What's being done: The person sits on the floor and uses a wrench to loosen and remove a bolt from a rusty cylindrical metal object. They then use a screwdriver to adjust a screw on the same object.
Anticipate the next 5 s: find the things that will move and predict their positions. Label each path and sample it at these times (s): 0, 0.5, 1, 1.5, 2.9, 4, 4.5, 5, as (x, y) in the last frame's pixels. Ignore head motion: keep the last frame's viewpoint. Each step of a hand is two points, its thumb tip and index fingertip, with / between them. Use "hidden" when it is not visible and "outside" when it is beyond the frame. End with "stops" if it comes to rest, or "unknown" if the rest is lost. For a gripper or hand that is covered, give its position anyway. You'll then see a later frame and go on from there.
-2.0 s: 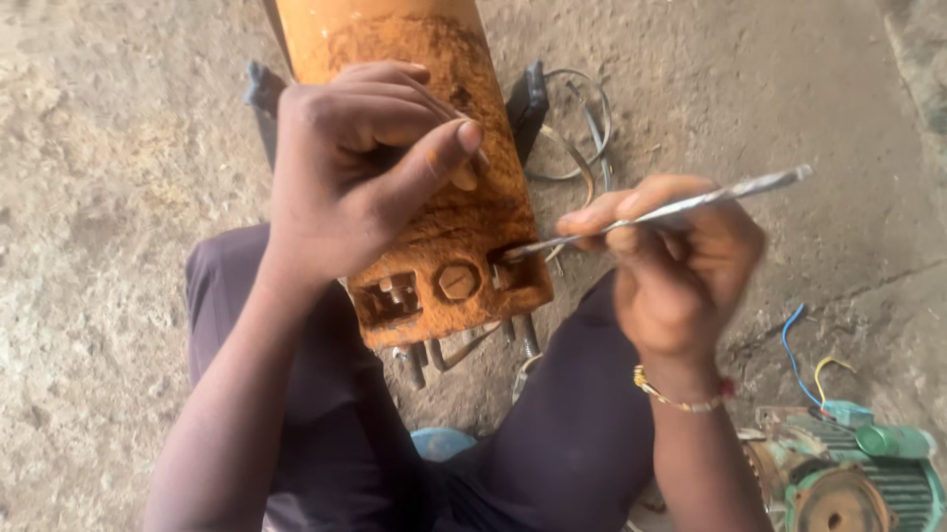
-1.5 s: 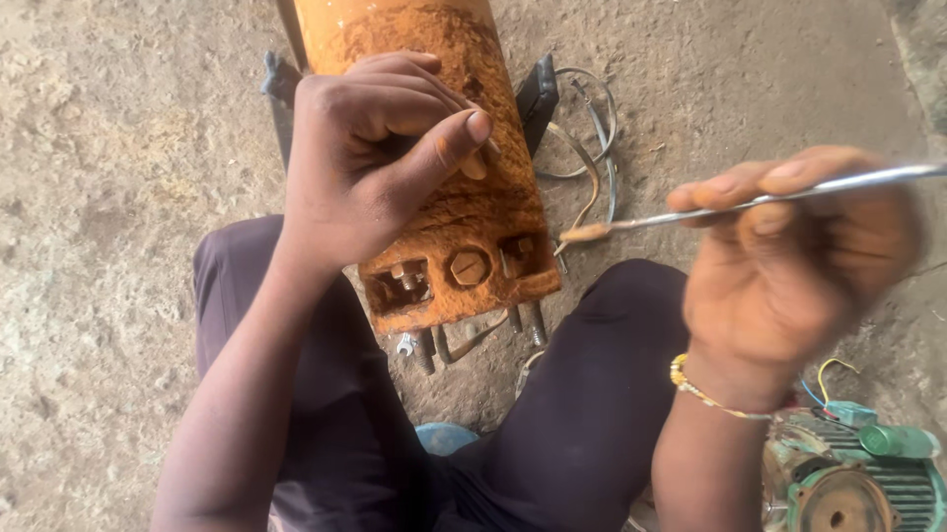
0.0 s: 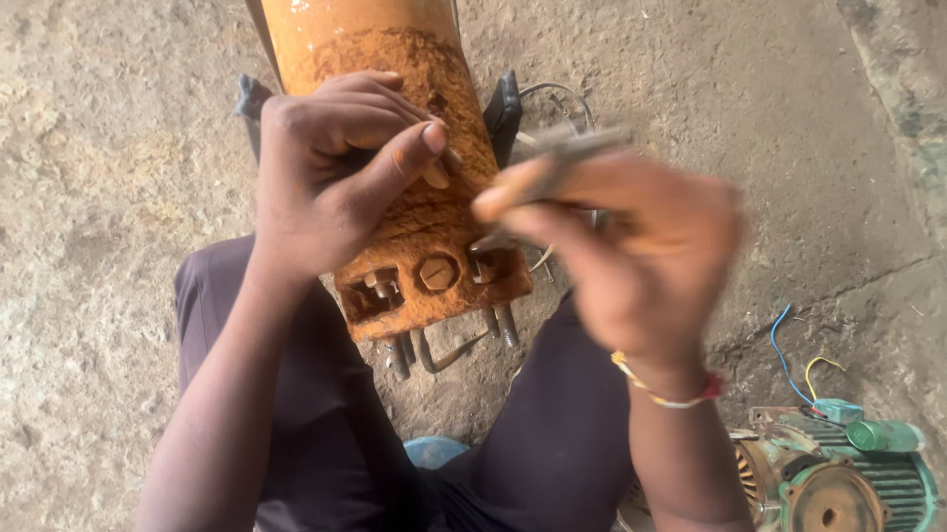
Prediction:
long silver wrench with a rusty end: (547, 180) (618, 184) (770, 183) (604, 191) (613, 199) (627, 202) (740, 171) (596, 219)
right hand: (529, 185)/(523, 184) (596, 203)/(595, 189) (820, 125)/(828, 108) (611, 191)/(613, 181) (592, 209)/(596, 191) (606, 213)/(601, 203) (707, 168)/(698, 174) (563, 218)/(553, 221)

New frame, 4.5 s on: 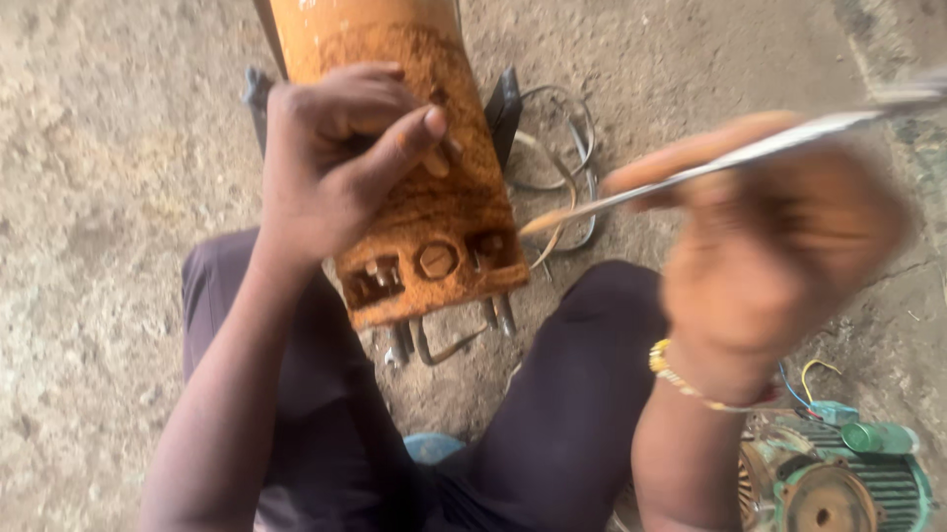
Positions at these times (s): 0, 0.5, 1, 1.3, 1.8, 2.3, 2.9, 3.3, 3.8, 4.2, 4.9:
long silver wrench with a rusty end: (728, 160) (592, 210) (617, 186) (657, 210) (603, 213) (593, 196) (621, 183) (573, 186) (640, 166) (621, 184) (546, 174)
left hand: (436, 111)/(430, 153) (445, 112)/(443, 145) (451, 104)/(448, 144) (446, 111)/(444, 142) (447, 116)/(446, 143) (445, 116)/(439, 152) (445, 113)/(443, 146) (451, 110)/(442, 138) (458, 106)/(447, 142) (451, 115)/(444, 148) (440, 108)/(434, 149)
right hand: (698, 158)/(688, 163) (561, 210)/(550, 212) (605, 199)/(595, 190) (654, 227)/(666, 209) (592, 211)/(586, 209) (556, 208)/(549, 205) (610, 191)/(610, 183) (557, 193)/(550, 183) (633, 162)/(632, 157) (620, 192)/(621, 180) (544, 179)/(543, 154)

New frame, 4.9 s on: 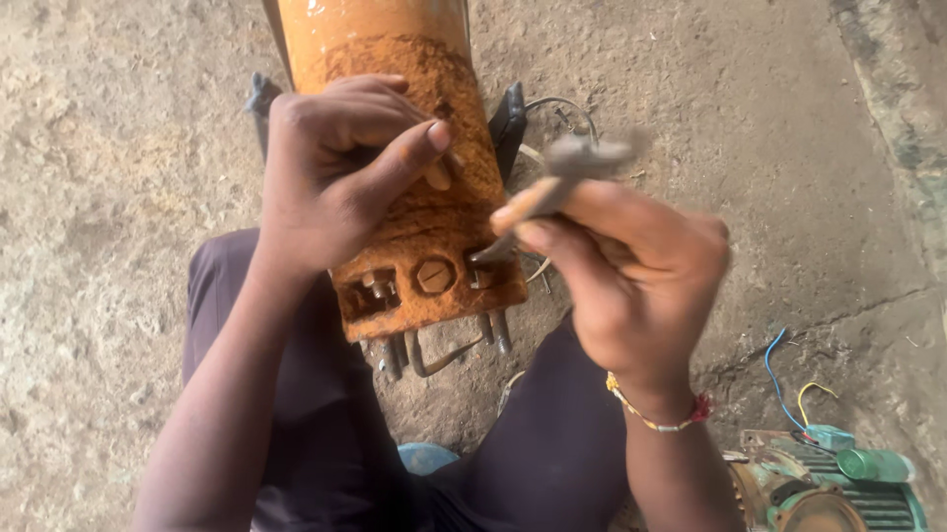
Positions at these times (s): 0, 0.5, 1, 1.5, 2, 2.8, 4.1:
long silver wrench with a rusty end: (550, 195) (610, 219) (629, 227) (622, 249) (619, 238) (653, 232) (626, 254)
left hand: (446, 123)/(438, 163) (435, 141)/(438, 160) (425, 149)/(428, 171) (408, 125)/(409, 171) (453, 139)/(411, 159) (541, 110)/(496, 91) (546, 129)/(488, 105)
right hand: (548, 200)/(548, 175) (598, 229)/(593, 222) (610, 234)/(615, 210) (610, 246)/(615, 231) (585, 241)/(589, 229) (638, 238)/(658, 229) (601, 263)/(618, 257)

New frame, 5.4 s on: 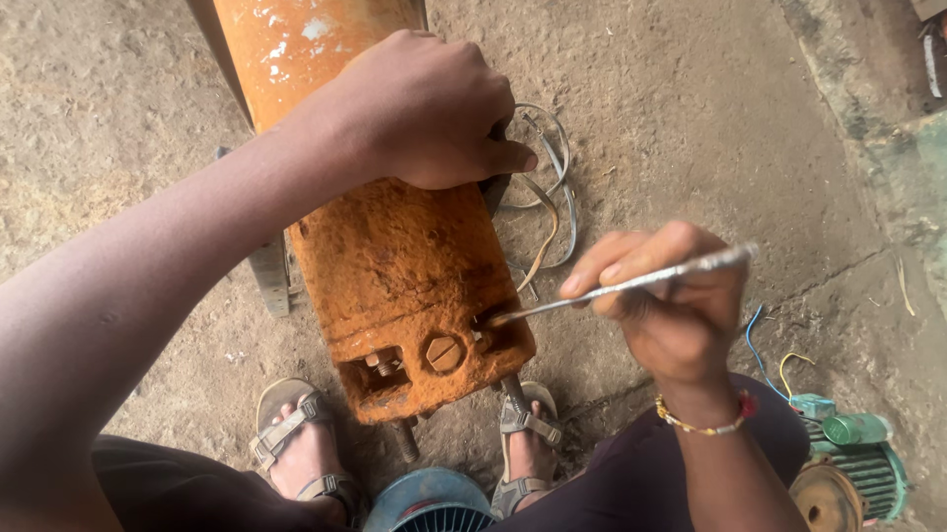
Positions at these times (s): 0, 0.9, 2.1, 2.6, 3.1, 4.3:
long silver wrench with a rusty end: (621, 287) (650, 252) (434, 313) (694, 312) (618, 284) (623, 274)
right hand: (603, 290)/(614, 279) (648, 270)/(648, 255) (465, 321)/(463, 317) (621, 301)/(613, 302) (617, 293)/(623, 280) (575, 291)/(584, 286)

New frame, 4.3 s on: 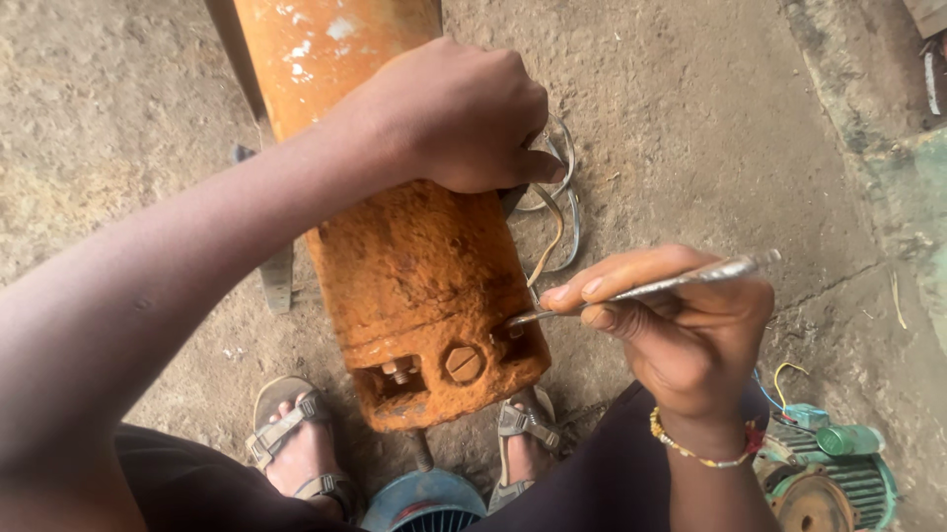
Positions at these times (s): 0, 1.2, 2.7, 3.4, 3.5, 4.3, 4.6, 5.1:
long silver wrench with a rusty end: (639, 290) (471, 327) (629, 291) (625, 286) (634, 295) (637, 306) (638, 297) (713, 290)
right hand: (590, 304)/(599, 300) (493, 329)/(492, 306) (635, 288)/(642, 283) (615, 293)/(629, 286) (619, 298)/(631, 294) (614, 311)/(630, 308) (591, 279)/(597, 285) (673, 283)/(672, 284)

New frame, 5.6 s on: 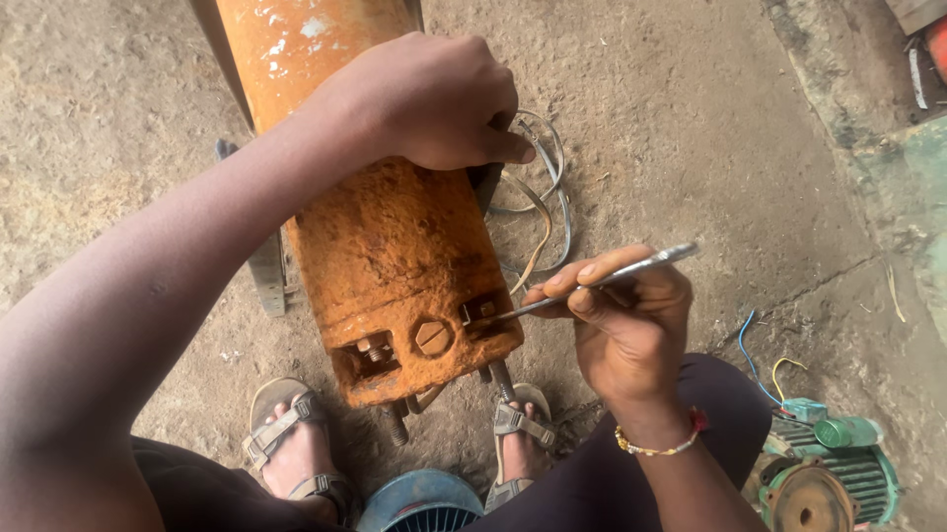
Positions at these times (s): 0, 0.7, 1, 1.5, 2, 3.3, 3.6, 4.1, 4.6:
long silver wrench with a rusty end: (592, 287) (595, 264) (603, 277) (588, 282) (641, 255) (592, 255) (604, 251) (592, 250) (506, 324)
left hand: (530, 154)/(468, 139) (531, 154)/(474, 133) (537, 155)/(474, 136) (534, 158)/(479, 140) (528, 143)/(470, 135) (530, 142)/(469, 133) (530, 144)/(476, 129) (535, 147)/(483, 130) (536, 149)/(487, 126)
right hand: (579, 288)/(590, 281) (593, 272)/(601, 260) (603, 283)/(610, 276) (546, 281)/(543, 272) (592, 262)/(597, 261) (570, 261)/(560, 261) (585, 252)/(591, 234) (583, 260)/(593, 241) (492, 303)/(477, 306)

